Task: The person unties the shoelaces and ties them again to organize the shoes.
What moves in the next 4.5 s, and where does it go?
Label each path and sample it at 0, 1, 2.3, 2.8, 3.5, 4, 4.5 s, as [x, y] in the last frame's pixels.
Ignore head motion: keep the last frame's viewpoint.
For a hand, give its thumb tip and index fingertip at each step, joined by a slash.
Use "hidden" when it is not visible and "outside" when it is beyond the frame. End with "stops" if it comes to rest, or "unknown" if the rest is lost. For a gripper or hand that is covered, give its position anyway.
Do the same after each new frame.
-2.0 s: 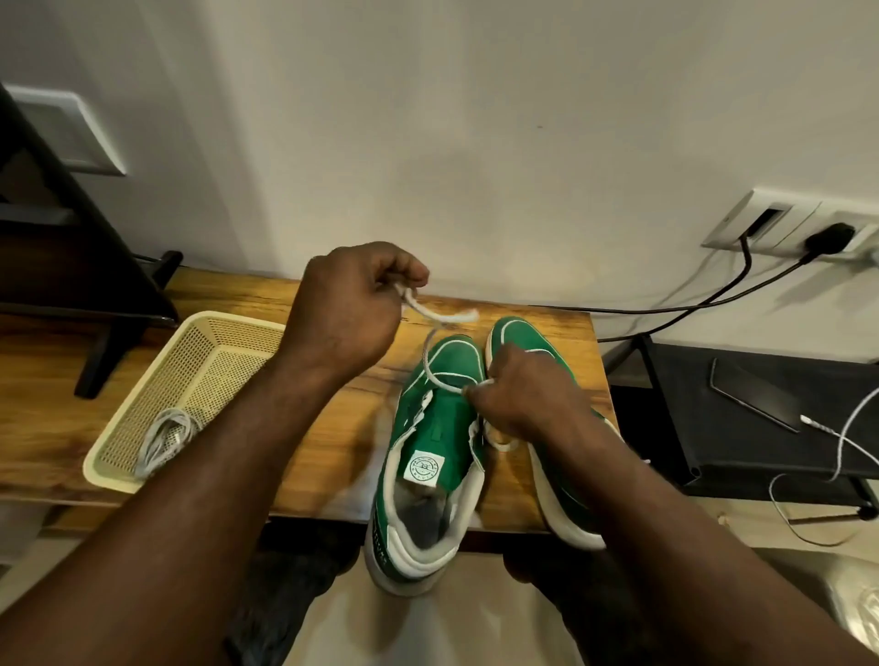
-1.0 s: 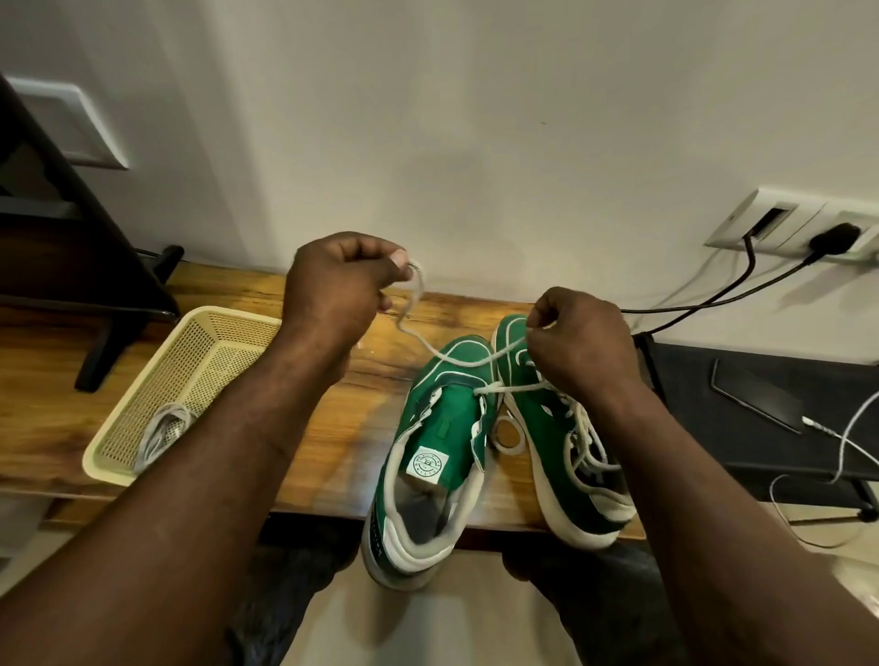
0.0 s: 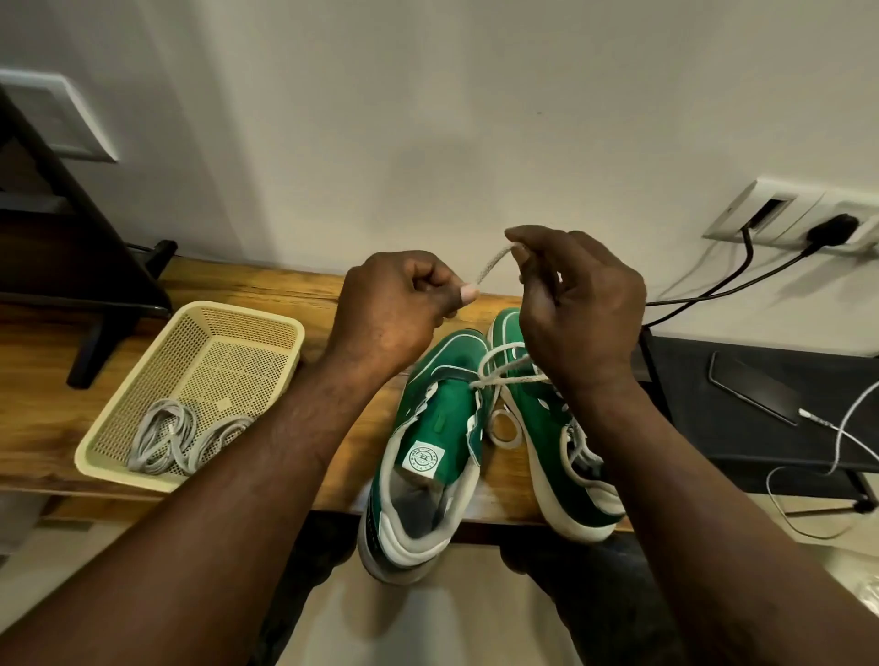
white shoelace: [497, 360] [530, 349] [499, 347] [500, 350] [501, 351] [492, 354] [459, 388]
left hand: [469, 287]/[461, 296] [438, 379]/[436, 372] [415, 374]/[429, 374] [427, 380]/[432, 378] [427, 386]/[432, 382] [420, 386]/[431, 377] [424, 393]/[430, 378]
right hand: [527, 244]/[520, 229] [454, 381]/[450, 384] [429, 373]/[442, 378] [443, 387]/[434, 386] [436, 385]/[447, 379] [440, 392]/[443, 391] [442, 391]/[442, 389]

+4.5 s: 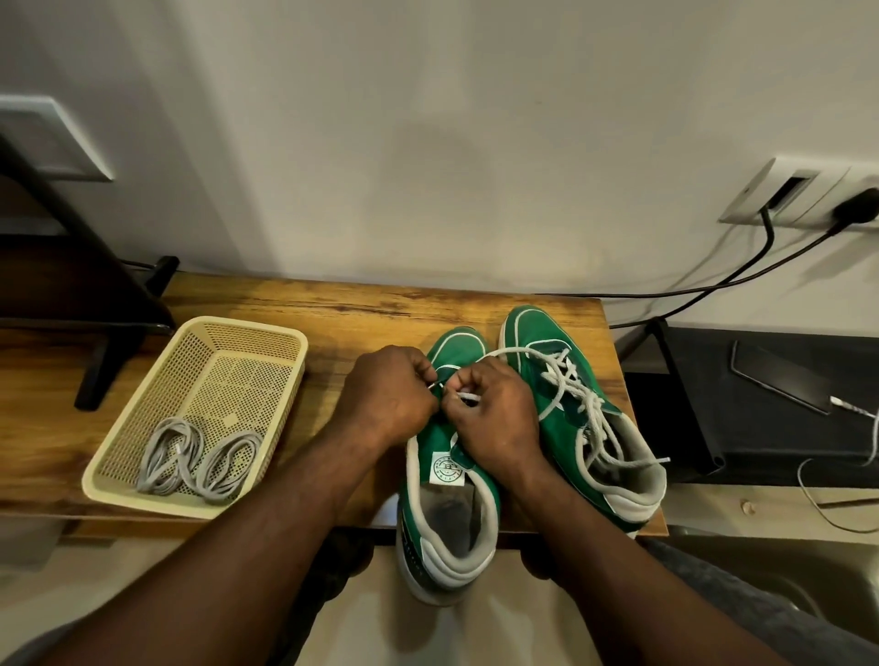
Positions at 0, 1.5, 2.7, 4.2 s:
white shoelace: [468, 394] [431, 388] [422, 343] [410, 380]
left hand: [431, 401]/[437, 385] [402, 339]/[393, 348] [410, 270]/[421, 291] [430, 339]/[433, 365]
right hand: [450, 397]/[450, 396] [433, 395]/[447, 352] [434, 392]/[454, 342] [433, 390]/[453, 343]

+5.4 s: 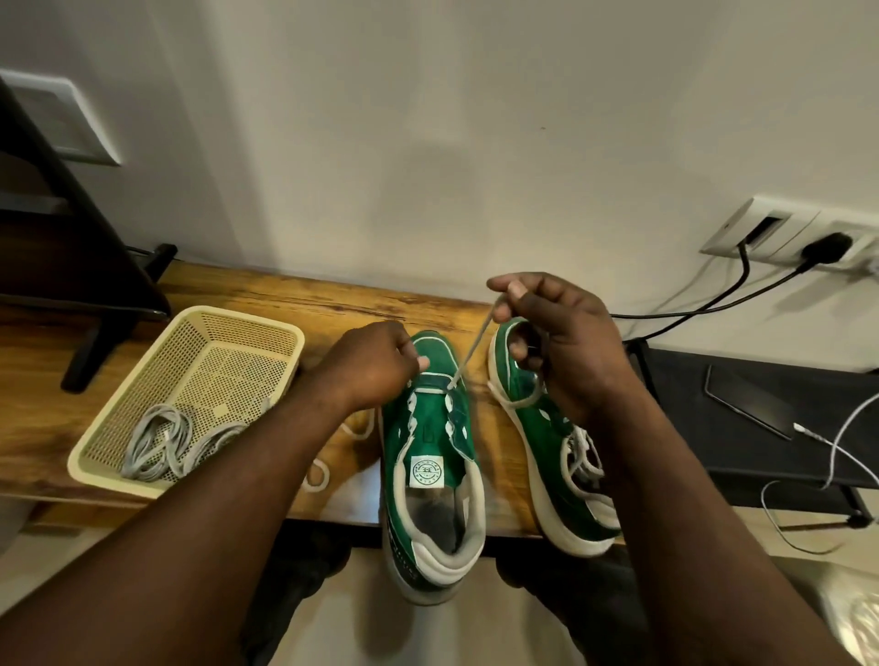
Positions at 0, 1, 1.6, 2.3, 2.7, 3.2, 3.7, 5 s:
white shoelace: [456, 376] [451, 387] [458, 389] [463, 387] [420, 379] [418, 366] [479, 388] [427, 361]
left hand: [425, 356]/[411, 363] [447, 402]/[439, 352] [453, 411]/[446, 360] [420, 368]/[428, 359] [440, 224]/[481, 203] [439, 189]/[497, 151] [438, 323]/[453, 317] [440, 418]/[464, 366]
right hand: [513, 293]/[493, 292] [463, 384]/[460, 360] [481, 395]/[472, 401] [511, 325]/[504, 354] [567, 237]/[533, 225] [595, 229]/[560, 205] [545, 362]/[517, 358] [464, 380]/[469, 413]

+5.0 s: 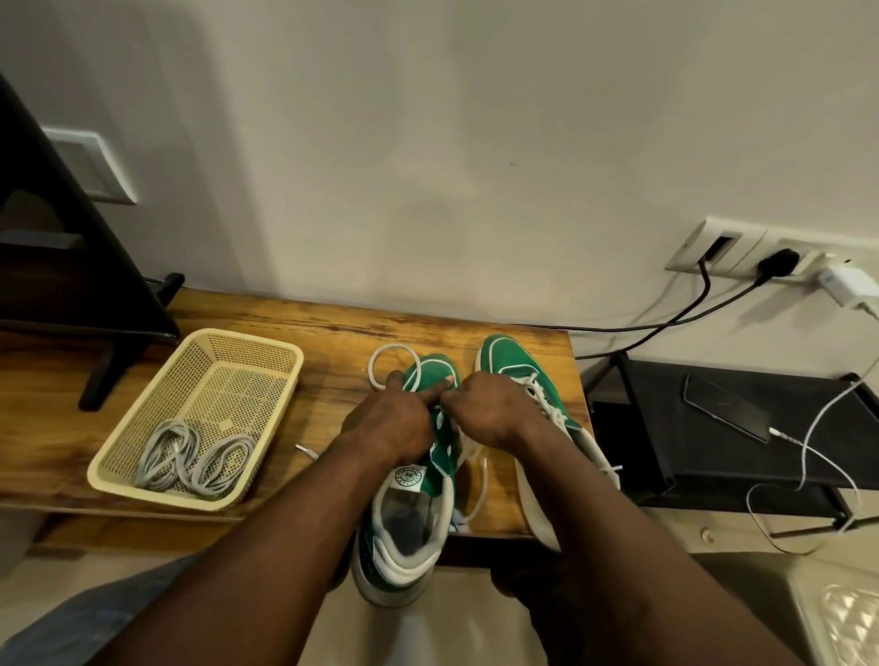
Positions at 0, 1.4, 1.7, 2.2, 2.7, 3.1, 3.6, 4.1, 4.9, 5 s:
green and white sneaker: [411, 479] [414, 508] stops
white shoelace: [415, 373] [461, 391] [479, 348] [511, 345] [539, 228] [562, 165] [414, 355] [396, 433] [386, 438] [386, 437]
left hand: [429, 427]/[450, 378] [419, 270]/[453, 270] [443, 164]/[496, 163] unknown
right hand: [449, 390]/[454, 420] [510, 299]/[493, 343] [542, 178]/[476, 227] outside/[548, 85] outside unknown

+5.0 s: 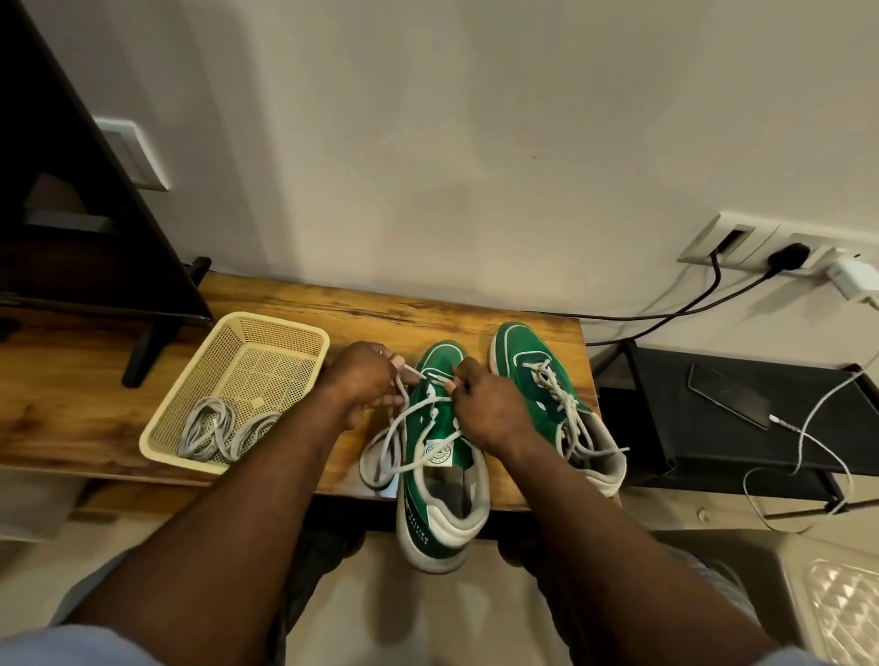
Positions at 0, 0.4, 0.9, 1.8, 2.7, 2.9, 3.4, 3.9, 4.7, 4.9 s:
white shoelace: [409, 416] [422, 410] [418, 411] [536, 294] [684, 136] [679, 104] [655, 98] [610, 95] [581, 134] [575, 136]
left hand: [397, 365]/[402, 367] [416, 353]/[404, 365] [402, 374]/[411, 383] outside unknown
right hand: [452, 378]/[454, 379] [467, 367]/[467, 367] [460, 371]/[462, 368] [609, 61]/[573, 59] outside outside outside outside outside outside

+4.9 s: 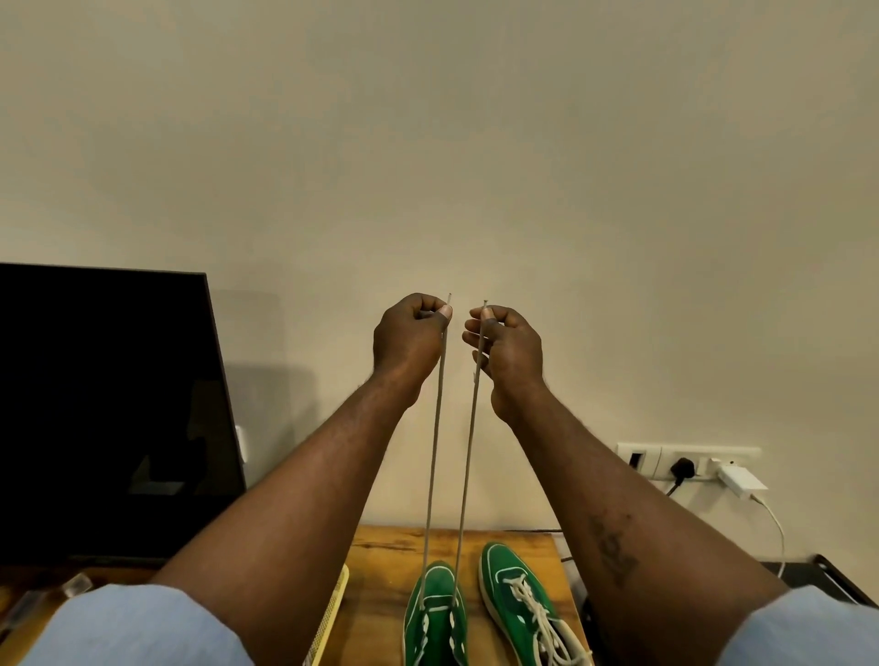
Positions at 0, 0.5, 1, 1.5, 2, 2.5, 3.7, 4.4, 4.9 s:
green and white sneaker: [437, 623] [437, 623] [437, 623] [437, 623] [429, 635] [429, 652] outside outside outside
white shoelace: [468, 453] [469, 451] [467, 565] [459, 598] [457, 598] [468, 636] [440, 594] [422, 578] [414, 588]
left hand: [441, 307]/[449, 309] [444, 310]/[450, 314] [443, 502]/[445, 498] [443, 592]/[448, 580] [440, 614]/[445, 599] [446, 627]/[459, 604] [417, 583]/[417, 584] [423, 624]/[420, 620] [412, 627]/[413, 622]
right hand: [488, 316]/[472, 315] [487, 322]/[471, 320] [467, 500]/[456, 503] [479, 588]/[460, 580] [462, 613]/[472, 624] [455, 606]/[469, 620] [462, 573]/[460, 562] [438, 616]/[431, 616] [433, 616]/[422, 616]

